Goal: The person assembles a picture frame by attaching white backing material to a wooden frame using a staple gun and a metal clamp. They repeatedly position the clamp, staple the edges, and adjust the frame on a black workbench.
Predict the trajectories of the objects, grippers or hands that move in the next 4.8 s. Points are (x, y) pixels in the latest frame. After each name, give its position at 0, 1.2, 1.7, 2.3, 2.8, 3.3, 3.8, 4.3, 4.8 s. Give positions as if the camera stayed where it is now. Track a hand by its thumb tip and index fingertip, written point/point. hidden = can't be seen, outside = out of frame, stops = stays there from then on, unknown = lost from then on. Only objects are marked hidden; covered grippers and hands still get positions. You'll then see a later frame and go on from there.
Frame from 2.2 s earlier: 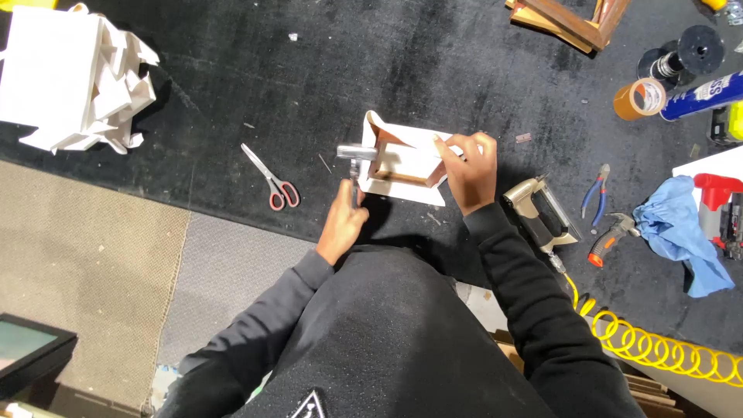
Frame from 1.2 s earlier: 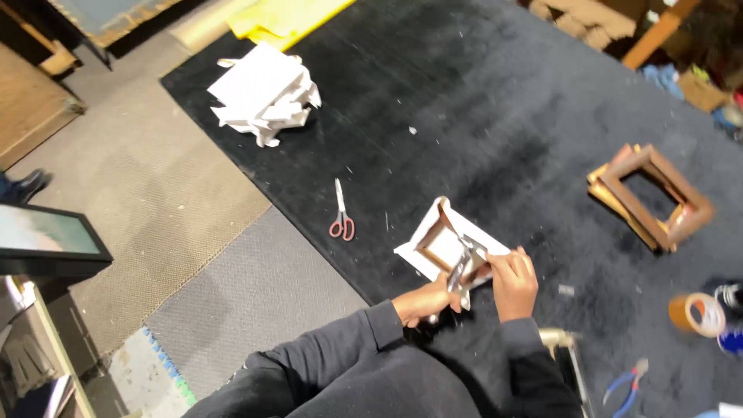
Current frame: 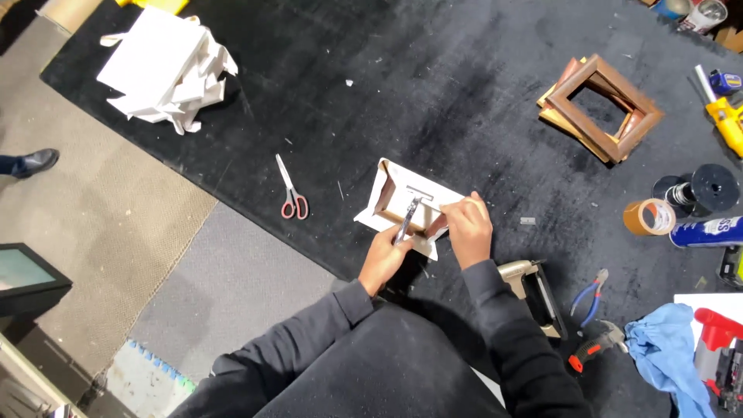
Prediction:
metal canvas clamp pliers: (412, 209) (418, 211) (412, 210) (409, 214) (408, 216) (403, 221) (400, 216) stops
pneumatic staple gun: (532, 296) (532, 296) (532, 296) (532, 296) (531, 292) (510, 296) (408, 259) stops
left hand: (413, 241)/(415, 236) (426, 241)/(417, 226) (400, 239)/(398, 243) (401, 235)/(403, 236) (401, 235)/(402, 237) (393, 248)/(396, 250) (406, 251)/(413, 253) (407, 256)/(406, 225) (404, 253)/(404, 229)
right hand: (445, 207)/(443, 209) (446, 207)/(442, 207) (447, 206)/(442, 210) (443, 207)/(441, 208) (496, 322)/(525, 291) (492, 316)/(509, 297) (394, 291)/(408, 267) (395, 284)/(407, 262) (399, 285)/(409, 264)

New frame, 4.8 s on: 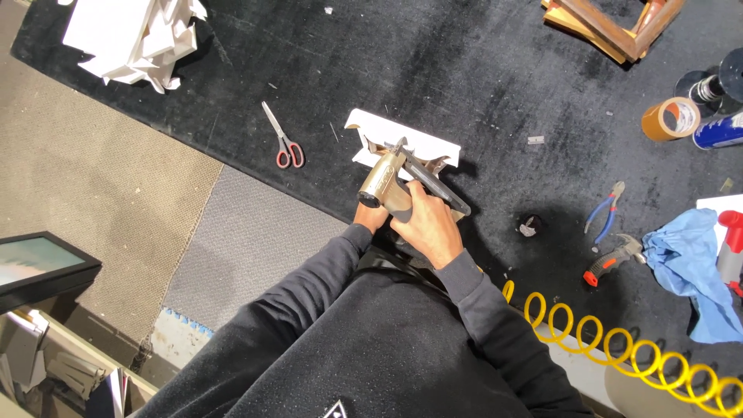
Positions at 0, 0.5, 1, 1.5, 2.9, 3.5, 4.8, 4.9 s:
metal canvas clamp pliers: (390, 149) (396, 162) (398, 164) (399, 162) (437, 159) (430, 160) (423, 170) (423, 170)
pneumatic staple gun: (401, 181) (444, 225) (533, 202) (533, 202) (533, 202) (533, 202) (530, 211) (529, 211)
left hand: (402, 188)/(401, 163) (395, 191)/(397, 192) (392, 193)/(389, 196) (391, 193)/(388, 194) (433, 202)/(435, 192) (425, 194)/(427, 194) (412, 200)/(416, 201) (412, 200)/(416, 200)
right hand: (398, 218)/(407, 197) (441, 254)/(447, 222) (481, 197)/(504, 175) (460, 151)/(471, 142) (463, 146)/(471, 144) (463, 145)/(471, 141) (501, 231)/(531, 205) (505, 227)/(532, 198)

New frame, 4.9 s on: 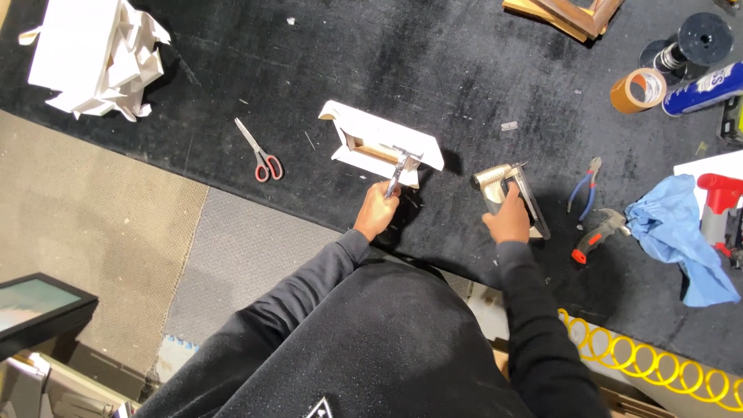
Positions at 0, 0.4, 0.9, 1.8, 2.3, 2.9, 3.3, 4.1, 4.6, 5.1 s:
wooden frame with white canvas: (380, 142) (380, 141) (378, 140) (382, 139) (382, 146) (366, 132) (378, 131) (375, 126) (379, 120) (383, 122)
metal canvas clamp pliers: (399, 168) (400, 167) (398, 154) (405, 167) (406, 172) (300, 128) (316, 69) (301, 63) (306, 114) (357, 116)
pneumatic staple gun: (510, 197) (476, 210) (411, 186) (466, 205) (499, 199) stops
left hand: (392, 199)/(397, 199) (393, 199)/(397, 200) (402, 199)/(402, 203) (395, 198)/(398, 200) (397, 204)/(396, 204) (317, 156)/(311, 159) (325, 97)/(325, 99) (329, 91)/(330, 97) (321, 154)/(323, 139) (348, 169)/(351, 146)
right hand: (489, 216)/(512, 184) (471, 242)/(481, 226) (409, 222)/(418, 197) (452, 239)/(470, 205) (470, 170)/(497, 147) (354, 119)/(338, 85) (361, 118)/(345, 90) (367, 109)/(348, 85) (370, 98)/(356, 69) (393, 107)/(390, 97)

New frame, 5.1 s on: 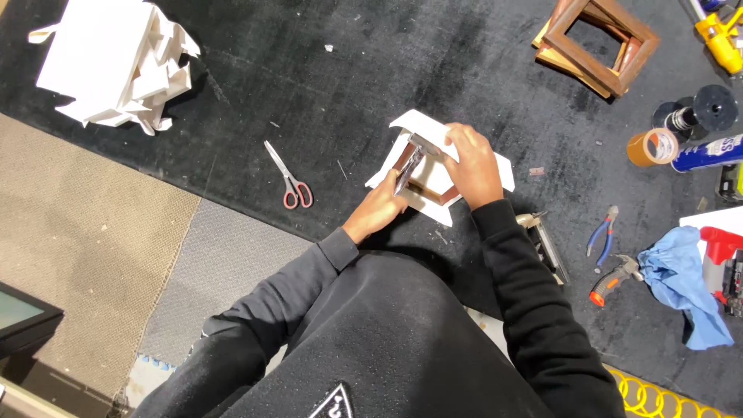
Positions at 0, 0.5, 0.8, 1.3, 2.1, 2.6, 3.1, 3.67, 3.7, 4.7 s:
wooden frame with white canvas: (437, 167) (435, 166) (435, 167) (437, 164) (434, 165) (435, 165) (433, 169) (430, 172) (430, 172) (406, 177)
metal canvas clamp pliers: (414, 160) (419, 165) (419, 158) (408, 152) (401, 160) (405, 162) (399, 168) (397, 171) (396, 172) hidden
pneumatic staple gun: (542, 245) (542, 245) (542, 245) (542, 245) (542, 245) (542, 245) (530, 241) (479, 245) (468, 246) (402, 207)
left hand: (403, 213)/(403, 188) (413, 216)/(405, 192) (418, 207)/(408, 185) (403, 194)/(405, 185) (391, 191)/(395, 193) (397, 186)/(400, 187) (388, 198)/(390, 200) (386, 204)/(389, 206) (386, 204)/(388, 207) (385, 228)/(387, 219)
right hand: (447, 153)/(449, 144) (450, 146)/(457, 149) (446, 150)/(453, 153) (447, 153)/(451, 156) (441, 151)/(444, 160) (444, 153)/(446, 158) (506, 278)/(533, 251) (482, 284)/(479, 257) (477, 290)/(471, 259) (427, 241)/(422, 220)

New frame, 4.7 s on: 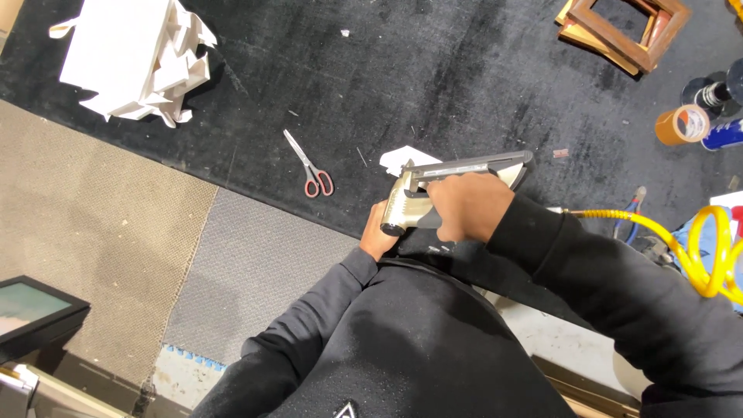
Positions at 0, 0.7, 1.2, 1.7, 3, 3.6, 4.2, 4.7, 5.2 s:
wooden frame with white canvas: (427, 164) (452, 159) (452, 161) (445, 132) (467, 141) (469, 144) (468, 144) (464, 141) (459, 142)
metal canvas clamp pliers: hidden (417, 156) (417, 161) (356, 168) (435, 69) (443, 69) (442, 76) (391, 140) (463, 163)
pneumatic staple gun: (435, 192) (543, 242) (566, 235) stops
left hand: (407, 216)/(409, 206) (407, 192)/(410, 194) (407, 196)/(408, 196) (371, 193)/(365, 201) (423, 115)/(421, 107) (421, 112)/(423, 104) (421, 112)/(426, 102) (401, 191)/(403, 169) (457, 208)/(458, 180)
right hand: (455, 226)/(448, 206) (523, 265)/(541, 242) (530, 159)/(541, 124) (497, 141)/(520, 95) (523, 150)/(530, 136) (528, 151)/(531, 137) (533, 152)/(523, 135) (526, 143)/(509, 136) (519, 147)/(508, 137)

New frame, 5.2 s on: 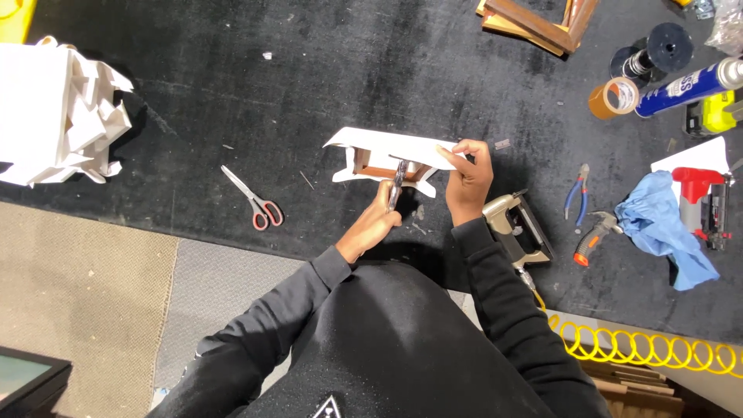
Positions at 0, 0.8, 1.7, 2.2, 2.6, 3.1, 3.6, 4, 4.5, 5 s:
metal canvas clamp pliers: (399, 176) (408, 174) (407, 176) (392, 165) (397, 165) (397, 171) (396, 176) (397, 173) (397, 175) (390, 161)
pneumatic staple gun: (517, 229) (517, 229) (517, 229) (517, 229) (517, 229) (517, 229) (517, 229) (517, 224) (481, 233) (399, 196)
left hand: (400, 223)/(399, 194) (410, 222)/(404, 198) (402, 225)/(397, 194) (398, 210)/(395, 196) (397, 208)/(396, 198) (393, 198)/(395, 196) (390, 203)/(392, 201) (387, 209)/(390, 209) (387, 208)/(391, 209) (394, 210)/(395, 210)
right hand: (451, 152)/(437, 145) (452, 146)/(437, 138) (454, 149)/(437, 142) (450, 150)/(436, 143) (445, 144)/(437, 136) (458, 147)/(439, 138) (454, 166)/(440, 150) (486, 242)/(517, 213) (471, 250)/(476, 249) (385, 227)/(401, 218)

